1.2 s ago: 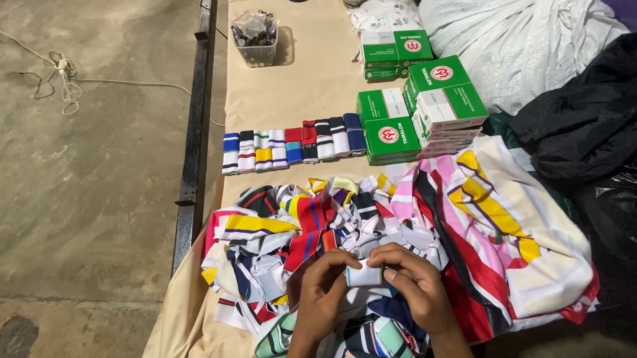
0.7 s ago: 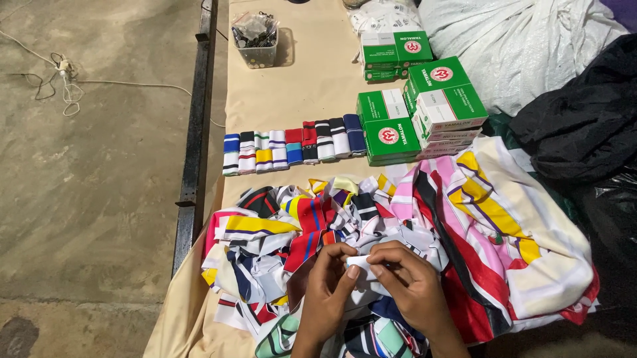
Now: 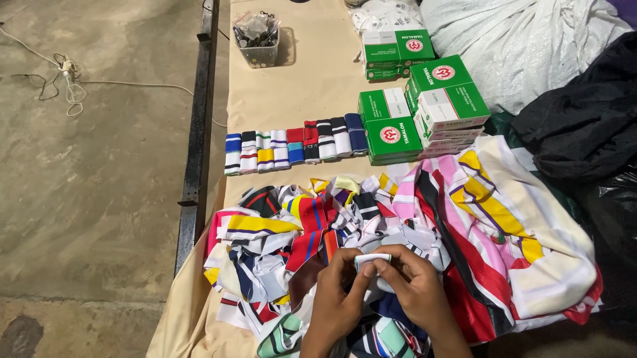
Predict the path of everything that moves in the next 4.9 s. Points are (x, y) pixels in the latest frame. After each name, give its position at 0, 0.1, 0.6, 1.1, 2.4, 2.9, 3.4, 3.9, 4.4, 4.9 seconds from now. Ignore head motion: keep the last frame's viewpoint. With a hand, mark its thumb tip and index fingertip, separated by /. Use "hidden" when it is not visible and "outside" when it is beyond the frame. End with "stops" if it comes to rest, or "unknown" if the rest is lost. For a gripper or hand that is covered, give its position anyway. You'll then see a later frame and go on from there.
left hand: (371, 266)/(366, 263) (370, 266)/(366, 264) (368, 266)/(364, 264) (367, 271)/(363, 265) (369, 262)/(374, 252) (377, 265)/(366, 233) (380, 267)/(371, 232) (369, 260)/(356, 222) (367, 262)/(363, 225) (367, 263)/(368, 259)
right hand: (377, 264)/(372, 258) (378, 265)/(373, 258) (376, 267)/(372, 258) (379, 274)/(374, 264) (380, 261)/(370, 246) (382, 264)/(369, 256) (385, 258)/(377, 247) (381, 259)/(372, 250) (377, 267)/(368, 257) (382, 265)/(373, 253)

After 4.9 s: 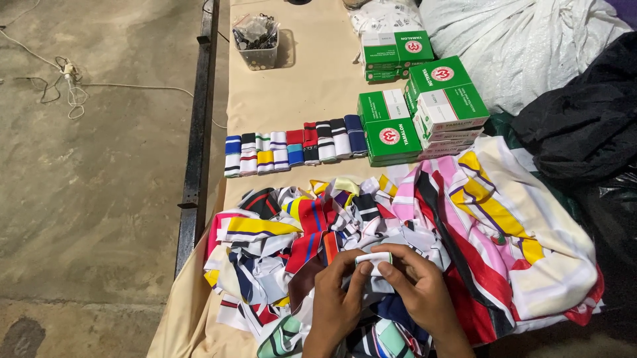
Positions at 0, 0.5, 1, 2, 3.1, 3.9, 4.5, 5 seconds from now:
left hand: (367, 263)/(368, 260) (367, 272)/(369, 263) (355, 280)/(370, 267) (367, 265)/(368, 240) (362, 265)/(363, 259) (360, 265)/(368, 258) (364, 266)/(371, 262) (367, 258)/(368, 258)
right hand: (381, 265)/(372, 254) (385, 268)/(376, 256) (399, 267)/(379, 260) (382, 263)/(377, 250) (378, 270)/(388, 265) (385, 271)/(377, 258) (396, 258)/(379, 257) (380, 259)/(381, 231)

